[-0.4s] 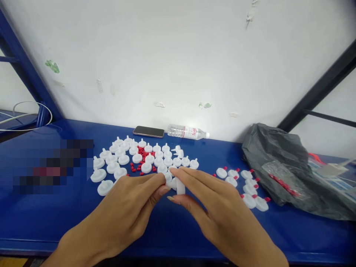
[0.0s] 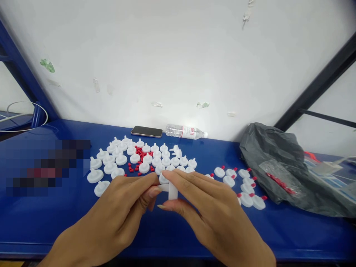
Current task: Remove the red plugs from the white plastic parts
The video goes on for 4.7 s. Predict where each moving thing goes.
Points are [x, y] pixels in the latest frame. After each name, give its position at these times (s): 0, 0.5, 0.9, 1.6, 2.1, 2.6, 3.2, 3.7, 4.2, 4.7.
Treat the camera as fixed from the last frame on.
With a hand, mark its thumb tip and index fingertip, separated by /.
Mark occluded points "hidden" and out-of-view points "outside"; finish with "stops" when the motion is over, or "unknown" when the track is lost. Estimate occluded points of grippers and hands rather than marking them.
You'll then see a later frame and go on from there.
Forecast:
white plastic spout cap: [171, 189] [196, 172] [204, 179] hidden hidden hidden hidden hidden hidden hidden
small red plug: [179, 175] [185, 169] [199, 174] hidden hidden hidden hidden hidden hidden hidden
white plastic spout cap: hidden [175, 183] [175, 183] [175, 183] [175, 183] [176, 187] [174, 187] [171, 188] [171, 180] [168, 187]
left hand: [155, 191]/[155, 205] [160, 180]/[162, 185] [132, 171]/[135, 173] [142, 176]/[141, 180] [143, 175]/[149, 183] [139, 175]/[143, 179] [147, 173]/[150, 173] [162, 185]/[167, 186] [163, 182]/[165, 180] [156, 189]/[151, 207]
right hand: [166, 202]/[161, 175] [192, 177]/[189, 171] [200, 176]/[201, 176] [188, 185]/[184, 175] [176, 188]/[178, 181] [178, 190]/[178, 183] [175, 191]/[171, 181] [170, 195]/[163, 184] [171, 191]/[165, 171] [165, 200]/[157, 176]

